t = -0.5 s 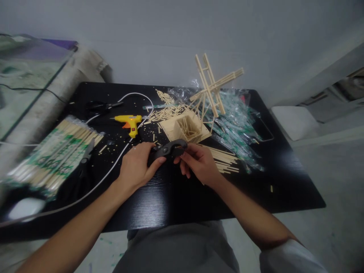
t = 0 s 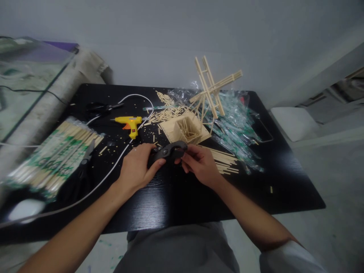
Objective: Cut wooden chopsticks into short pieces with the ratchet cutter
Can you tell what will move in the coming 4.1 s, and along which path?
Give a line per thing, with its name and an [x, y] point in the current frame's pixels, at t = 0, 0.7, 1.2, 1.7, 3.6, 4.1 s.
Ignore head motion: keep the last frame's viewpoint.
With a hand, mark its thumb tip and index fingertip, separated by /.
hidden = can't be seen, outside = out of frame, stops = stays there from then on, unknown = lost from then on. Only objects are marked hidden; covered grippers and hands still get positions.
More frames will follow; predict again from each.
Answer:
black ratchet cutter: [168, 152] [168, 149] [151, 142] [146, 171] [143, 175] [143, 175]
trimmed wooden stick: [187, 153] [186, 152] [193, 175] [201, 159] hidden hidden
pair of wooden chopsticks: hidden hidden hidden hidden outside [175, 190]
single wooden chopstick: hidden hidden hidden hidden outside [172, 192]
left hand: [162, 158]/[157, 149] [161, 155]/[155, 149] [154, 147]/[149, 147] [150, 177]/[140, 163] outside/[7, 253] [171, 198]/[163, 210]
right hand: [178, 152]/[178, 157] [177, 151]/[177, 155] [178, 153]/[174, 147] [199, 159]/[192, 159] [181, 180]/[177, 181] [179, 177]/[174, 178]

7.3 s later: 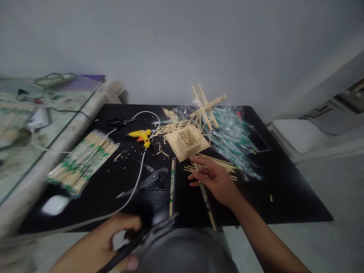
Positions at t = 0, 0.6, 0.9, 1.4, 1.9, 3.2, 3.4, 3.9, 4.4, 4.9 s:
black-handled scissors: hidden [121, 156] [154, 184] [153, 187] [158, 185] [129, 173] [125, 170] [117, 170] [121, 169] [121, 169]
pair of wooden chopsticks: [205, 197] [206, 193] [203, 197] [201, 204] [200, 206] [195, 198] [196, 194] [197, 181] [195, 178] [197, 187]
clear green-printed chopstick wrapper: [207, 202] [207, 199] [203, 200] [201, 206] [200, 208] [196, 201] [196, 198] [197, 187] [194, 187] [198, 196]
right hand: [194, 175]/[191, 160] [199, 171]/[196, 161] [194, 174]/[192, 162] [187, 179]/[185, 165] [186, 188]/[183, 171] [188, 181]/[191, 170] [191, 180]/[194, 170] [193, 176]/[199, 170] [191, 177]/[198, 163] [192, 179]/[202, 154]

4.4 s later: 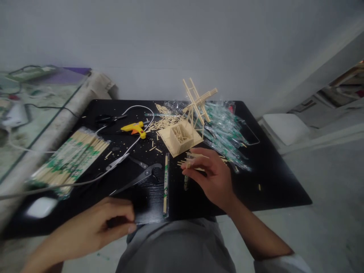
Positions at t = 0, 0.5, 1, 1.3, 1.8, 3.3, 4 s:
pair of wooden chopsticks: [187, 171] [188, 180] [188, 175] [187, 174] [192, 171] [148, 178] [167, 183]
clear green-printed chopstick wrapper: [186, 180] [190, 189] [188, 185] [187, 185] [188, 185] [226, 143] hidden
left hand: [133, 226]/[125, 227] [174, 185]/[180, 170] [185, 182]/[193, 167] [190, 175]/[192, 171] [196, 175]/[197, 173] [152, 179]/[160, 172] [168, 198]/[176, 193]
right hand: [183, 171]/[190, 156] [184, 173]/[194, 148] [187, 175]/[188, 160] [184, 176]/[189, 158] [188, 177]/[192, 161] [223, 146]/[226, 135] [175, 181]/[167, 178]

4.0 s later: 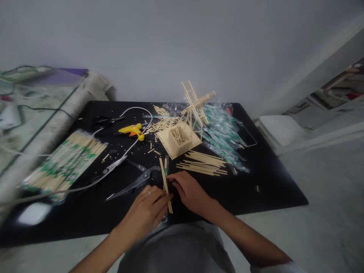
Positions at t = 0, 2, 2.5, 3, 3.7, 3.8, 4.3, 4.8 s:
black-handled scissors: [106, 171] hidden [123, 205] [138, 186] [147, 190] [147, 190] [144, 192] [102, 191]
single wooden chopstick: [166, 186] [191, 186] [188, 199] [189, 206] [188, 213] stops
clear green-printed chopstick wrapper: [166, 184] [191, 186] [188, 201] [190, 209] [188, 216] stops
right hand: [174, 183]/[165, 181] [181, 175]/[179, 158] [184, 171]/[179, 167] [183, 182]/[176, 166] [179, 193]/[168, 171] [179, 194]/[168, 171] [180, 192]/[170, 171] [178, 186]/[179, 171]

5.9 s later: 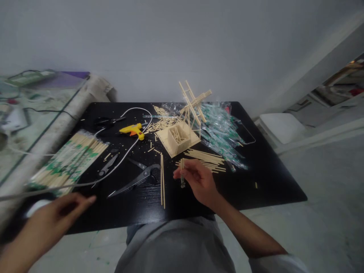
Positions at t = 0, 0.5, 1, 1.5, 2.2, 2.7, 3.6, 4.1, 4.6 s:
black ratchet cutter: [143, 174] [143, 174] [143, 174] [143, 174] [143, 174] [143, 174] [137, 143] [155, 103] [156, 108]
single wooden chopstick: [183, 174] [165, 194] [149, 169] [148, 175] [172, 178] [179, 179] [184, 142] [192, 110] [188, 123]
single wooden chopstick: hidden hidden [148, 170] [145, 173] [169, 180] [168, 177] stops
clear green-printed chopstick wrapper: [183, 180] [178, 196] [206, 161] [216, 132] hidden hidden hidden hidden hidden
right hand: [181, 172]/[180, 168] [169, 197]/[163, 192] [206, 161]/[206, 165] [213, 132]/[213, 125] [172, 178]/[169, 177] [177, 178]/[172, 169] [185, 145]/[180, 142] [187, 106]/[183, 111] [185, 118]/[172, 112]

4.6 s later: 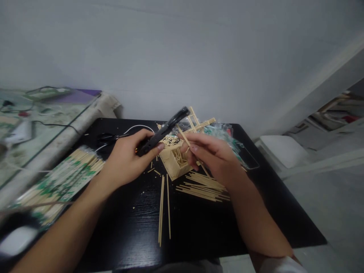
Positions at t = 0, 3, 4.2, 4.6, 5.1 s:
black ratchet cutter: [162, 133] [132, 106] [168, 139] [172, 151] [176, 155]
single wooden chopstick: [193, 152] [169, 149] [180, 127] [186, 143] [191, 159]
left hand: [163, 145]/[158, 144] [146, 131]/[145, 134] [164, 151]/[160, 150] [170, 159]/[158, 159] [170, 159]/[161, 162]
right hand: [190, 146]/[177, 140] [174, 157]/[173, 158] [185, 139]/[184, 140] [186, 158]/[186, 129] [189, 167]/[180, 141]

